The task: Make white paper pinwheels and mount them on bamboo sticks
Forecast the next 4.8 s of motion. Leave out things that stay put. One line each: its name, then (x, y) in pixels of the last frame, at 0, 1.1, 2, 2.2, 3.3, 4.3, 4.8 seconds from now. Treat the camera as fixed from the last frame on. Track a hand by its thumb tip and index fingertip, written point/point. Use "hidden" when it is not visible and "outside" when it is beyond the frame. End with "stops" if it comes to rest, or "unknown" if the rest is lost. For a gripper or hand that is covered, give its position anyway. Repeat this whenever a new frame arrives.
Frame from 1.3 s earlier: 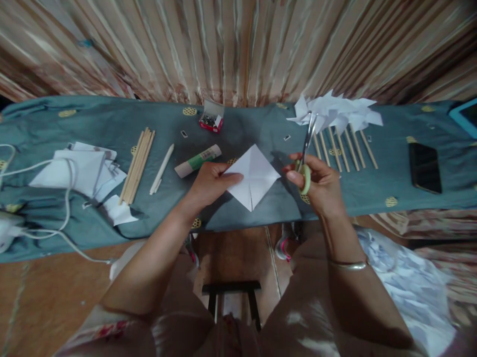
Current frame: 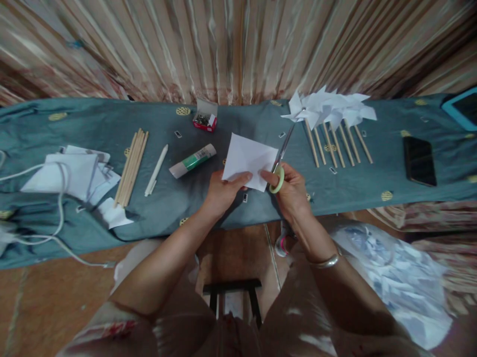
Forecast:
white paper square: (250, 162) (226, 148) (227, 149) (227, 149) (232, 152) stops
green-handled scissors: (279, 162) (253, 196) (253, 196) (252, 196) (254, 193) stops
left hand: (254, 174)/(245, 179) (231, 159)/(226, 159) (232, 161)/(226, 162) (231, 161)/(226, 160) (235, 168)/(231, 171) (239, 170)/(233, 175) (239, 170)/(233, 171)
right hand: (260, 170)/(265, 168) (248, 216)/(244, 207) (248, 217)/(244, 208) (248, 217)/(244, 207) (247, 213)/(245, 203) stops

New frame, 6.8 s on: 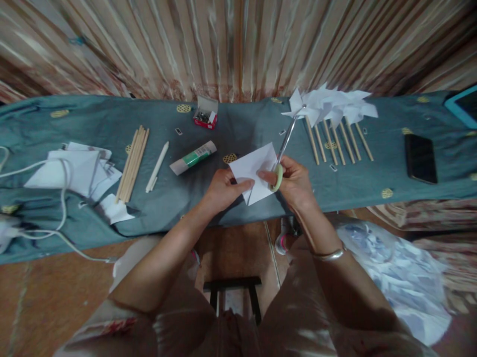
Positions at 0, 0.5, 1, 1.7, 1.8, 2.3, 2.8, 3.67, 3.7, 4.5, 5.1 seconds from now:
white paper square: (256, 173) (260, 168) (273, 158) (273, 153) (269, 154) (259, 147) (241, 150) (226, 140) stops
green-handled scissors: (281, 157) (284, 155) (300, 147) (299, 144) (295, 145) (290, 148) (271, 155) (246, 187) stops
left hand: (253, 183)/(252, 182) (258, 185)/(256, 183) (265, 185)/(256, 191) (269, 178)/(259, 174) (265, 175)/(257, 179) (243, 156)/(238, 161) (239, 148)/(234, 147) (217, 143)/(226, 133) (217, 143)/(226, 133) (218, 146)/(227, 134) (217, 142)/(226, 134)
right hand: (256, 177)/(265, 168) (260, 171)/(268, 165) (272, 158)/(281, 155) (272, 151)/(278, 153) (268, 152)/(276, 154) (264, 157)/(272, 156) (249, 166)/(255, 162) (240, 201)/(238, 202) (240, 201)/(238, 203) (239, 199)/(238, 201) (236, 202)/(237, 200)

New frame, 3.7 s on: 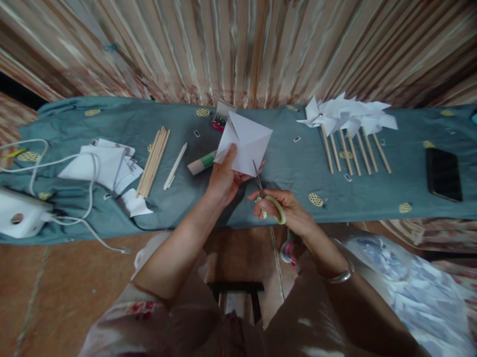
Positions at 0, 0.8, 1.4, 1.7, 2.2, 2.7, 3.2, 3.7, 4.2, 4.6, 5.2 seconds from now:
green-handled scissors: (262, 190) (261, 189) (260, 189) (260, 190) (262, 189) (262, 188) (263, 186) (262, 186) (262, 186) (261, 185) (272, 193)
left hand: (235, 146)/(244, 137) (235, 149)/(244, 138) (235, 145)/(243, 138) (233, 147)/(244, 138) (239, 150)/(248, 144) (239, 151)/(247, 143) (241, 152)/(248, 145) (241, 150)/(249, 148) (240, 150)/(250, 147) (239, 149)/(248, 145) (229, 147)/(236, 142)
right hand: (257, 203)/(251, 205) (256, 201)/(251, 204) (252, 204)/(251, 202) (252, 205)/(252, 201) (252, 207)/(253, 202) (250, 206)/(254, 202) (251, 204)/(254, 198) (249, 204)/(255, 200) (248, 203)/(254, 200) (248, 202)/(254, 200) (266, 208)/(265, 208)

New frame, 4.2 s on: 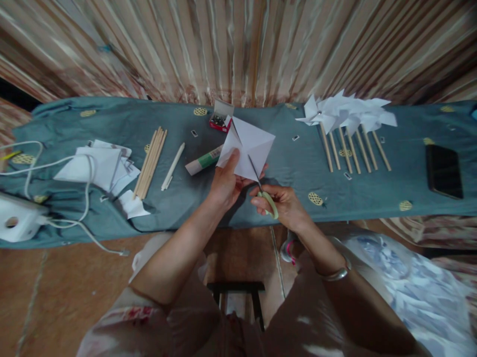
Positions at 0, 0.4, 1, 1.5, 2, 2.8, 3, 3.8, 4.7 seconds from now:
white paper square: (245, 149) (244, 147) (235, 146) (263, 176) (267, 183) (264, 165) (254, 153) (248, 147) (247, 147)
green-handled scissors: (260, 185) (259, 185) (271, 193) (312, 162) (305, 164) (301, 164) (290, 170) (272, 190) (272, 189)
left hand: (238, 150)/(248, 147) (237, 149)/(246, 145) (226, 147)/(233, 141) (263, 173)/(258, 169) (266, 171)/(263, 175) (268, 176)/(257, 172) (257, 165)/(247, 165) (249, 161)/(239, 163) (249, 161)/(240, 162)
right hand: (247, 203)/(252, 200) (246, 202)/(253, 200) (265, 208)/(264, 208) (289, 175)/(292, 170) (281, 178)/(290, 174) (278, 168)/(284, 170) (281, 172)/(273, 179) (264, 202)/(263, 206) (264, 201)/(263, 205)

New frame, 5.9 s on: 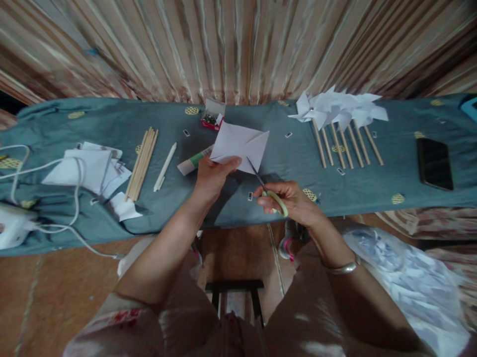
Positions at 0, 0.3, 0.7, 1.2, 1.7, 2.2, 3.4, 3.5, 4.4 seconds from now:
white paper square: (240, 147) (243, 149) (244, 151) (244, 150) (244, 150) (242, 149) (253, 171) (254, 172) (249, 175)
green-handled scissors: (264, 186) (265, 187) (265, 187) (264, 186) (264, 185) (263, 185) (297, 165) (298, 164) (303, 168)
left hand: (243, 160)/(233, 161) (244, 163)/(236, 165) (246, 166)/(238, 166) (245, 165)/(237, 166) (246, 165)/(236, 165) (245, 164)/(237, 164) (254, 185)/(250, 174) (251, 186)/(250, 168) (257, 201)/(259, 182)
right hand: (254, 202)/(257, 202) (255, 203)/(257, 204) (256, 200)/(257, 202) (254, 202)/(257, 201) (253, 200)/(256, 202) (251, 201)/(256, 201) (303, 179)/(306, 165) (304, 179)/(306, 165) (258, 169)/(261, 156)

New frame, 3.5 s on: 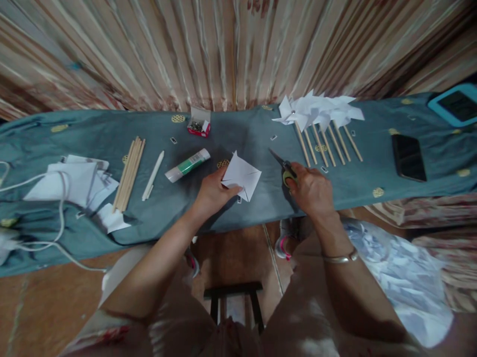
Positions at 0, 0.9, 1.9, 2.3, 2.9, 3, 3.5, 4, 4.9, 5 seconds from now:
green and white glue stick: (189, 165) (189, 165) (189, 165) (189, 165) (189, 165) (189, 165) (189, 166) (213, 166) (266, 166) (268, 164)
white glue stick cap: (173, 175) (173, 175) (173, 175) (173, 175) (173, 175) (173, 175) (175, 176) (197, 177) (194, 175) (193, 172)
left hand: (239, 189)/(238, 172) (246, 203)/(248, 185) (240, 204)/(239, 183) (233, 203)/(232, 184) (214, 203)/(215, 191) (208, 198)/(210, 192) (184, 177)/(182, 166) (210, 177)/(209, 177) (202, 177)/(203, 164) (204, 176)/(204, 160)
right hand: (290, 179)/(292, 165) (246, 173)/(249, 159) (248, 181)/(240, 176) (232, 180)/(239, 177) (232, 179)/(239, 176) (233, 179)/(239, 176) (240, 173)/(241, 171) (238, 173)/(238, 173) (265, 160)/(260, 170) (263, 164)/(262, 170)

